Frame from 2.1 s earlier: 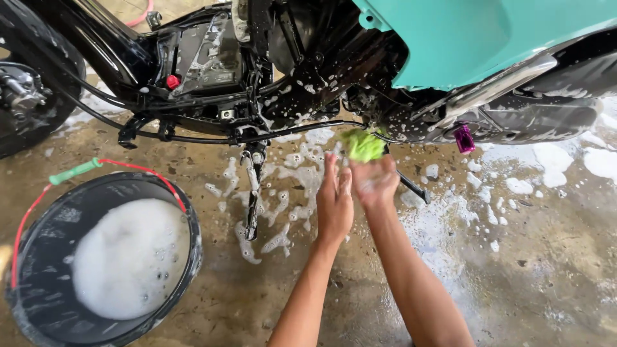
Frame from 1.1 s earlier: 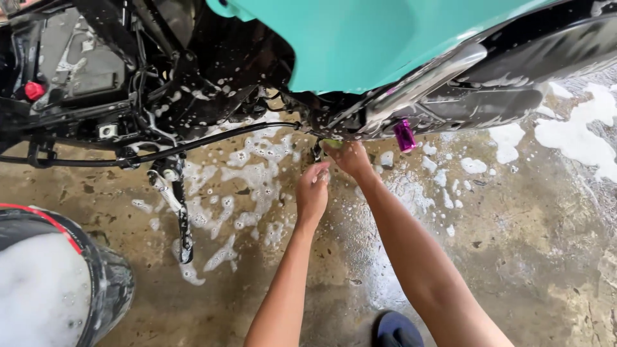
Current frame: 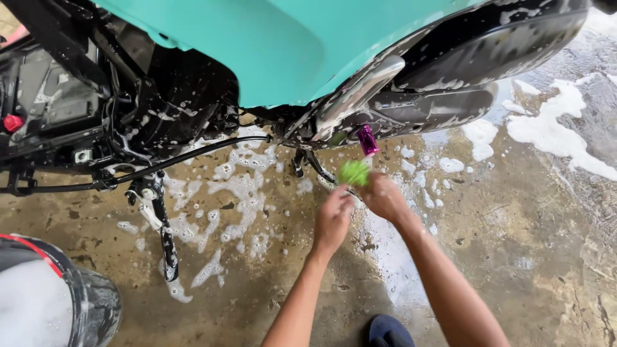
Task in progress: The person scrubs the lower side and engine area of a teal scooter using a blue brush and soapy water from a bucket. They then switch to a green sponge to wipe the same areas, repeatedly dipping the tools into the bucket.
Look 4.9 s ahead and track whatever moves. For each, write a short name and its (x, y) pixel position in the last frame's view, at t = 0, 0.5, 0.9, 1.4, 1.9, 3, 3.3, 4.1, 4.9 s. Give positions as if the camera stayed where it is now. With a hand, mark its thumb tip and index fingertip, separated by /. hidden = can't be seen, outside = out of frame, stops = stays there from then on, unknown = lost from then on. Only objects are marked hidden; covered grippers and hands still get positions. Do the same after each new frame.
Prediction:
green chenille sponge: (354, 173) (378, 108) (507, 89) (423, 109) hidden (511, 29) (359, 97) (271, 112) (214, 67)
left hand: (354, 199)/(351, 186) (359, 163)/(358, 133) (402, 163)/(396, 123) (424, 168)/(416, 113) (456, 112)/(439, 56) (313, 150)/(325, 134) (317, 139)/(299, 108) (229, 156)/(226, 127) (205, 64)/(195, 40)
right hand: (364, 186)/(364, 185) (365, 122)/(384, 92) (505, 88)/(528, 71) (396, 100)/(410, 93) outside (472, 46)/(536, 7) (354, 114)/(360, 90) (222, 134)/(190, 107) (212, 145)/(194, 104)

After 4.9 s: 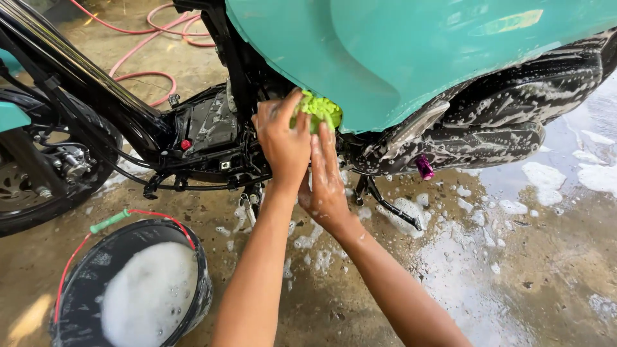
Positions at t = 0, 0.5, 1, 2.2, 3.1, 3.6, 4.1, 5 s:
green chenille sponge: (317, 111) (314, 109) (260, 142) (210, 164) (206, 182) (204, 183) (168, 162) (165, 189)
left hand: (307, 109)/(306, 94) (298, 115)/(300, 105) (256, 145)/(248, 134) (200, 174)/(195, 162) (197, 192)/(179, 183) (203, 191)/(199, 193) (170, 175)/(174, 177) (161, 207)/(176, 202)
right hand: (308, 162)/(310, 132) (311, 150)/(304, 126) (268, 152)/(261, 140) (221, 181)/(203, 166) (211, 187)/(196, 185) (219, 193)/(205, 193) (176, 179)/(166, 168) (167, 222)/(149, 215)

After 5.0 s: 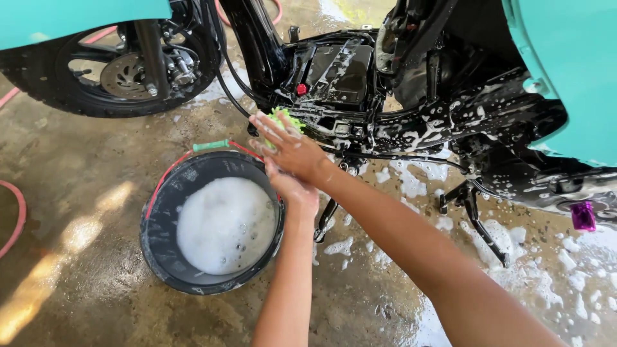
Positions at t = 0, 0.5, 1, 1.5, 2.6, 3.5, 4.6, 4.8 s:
green chenille sponge: (282, 125) (337, 141) (330, 117) (325, 75) (453, 134) (390, 165) (215, 204) (215, 204)
left hand: (289, 143)/(296, 142) (350, 162)/(336, 146) (334, 119)/(322, 102) (326, 91)/(312, 82) (446, 166)/(424, 133) (398, 165)/(394, 138) (198, 197)/(213, 194) (230, 222)/(228, 218)
right hand: (273, 158)/(260, 144) (352, 163)/(352, 163) (337, 117)/(333, 99) (324, 73)/(331, 78) (453, 154)/(434, 139) (402, 158)/(406, 142) (251, 229)/(249, 221) (244, 229)/(244, 222)

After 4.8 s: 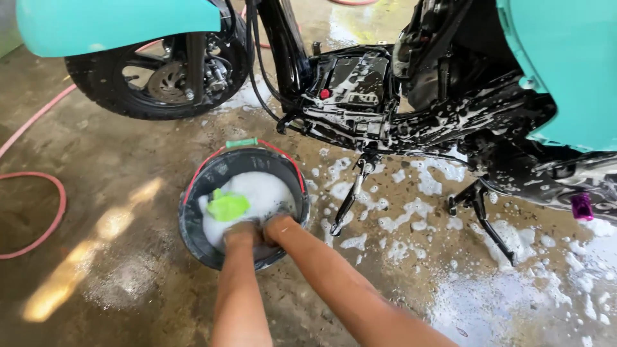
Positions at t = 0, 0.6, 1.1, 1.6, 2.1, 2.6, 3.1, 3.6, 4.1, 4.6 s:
blue brush: hidden hidden (255, 195) (351, 114) (392, 99) (395, 96) (397, 101) (401, 102) (442, 110) (444, 82)
left hand: (250, 226)/(248, 223) (246, 233)/(246, 231) (262, 185)/(263, 185) (334, 117)/(341, 113) (395, 93)/(394, 98) (384, 103)/(394, 95) (394, 87)/(396, 86) (402, 100)/(403, 101) (411, 105)/(419, 96) (414, 101)/(416, 99)
right hand: (263, 233)/(263, 227) (275, 236)/(280, 232) (280, 199)/(274, 210) (353, 110)/(331, 113) (384, 98)/(381, 91) (389, 100)/(386, 91) (383, 100)/(381, 93) (398, 111)/(383, 114) (441, 131)/(439, 125) (457, 90)/(464, 99)

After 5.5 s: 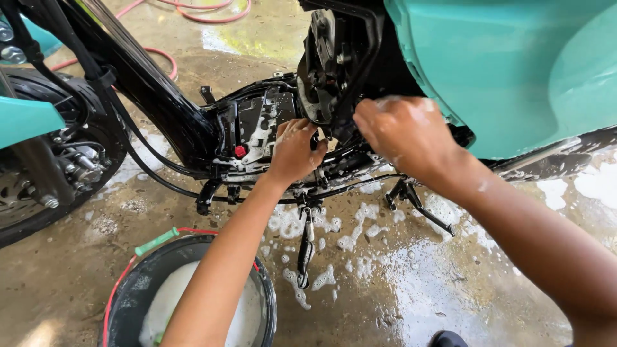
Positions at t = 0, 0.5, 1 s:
right hand: (362, 118)/(373, 124) (364, 144)/(364, 140) (365, 171)/(362, 158)

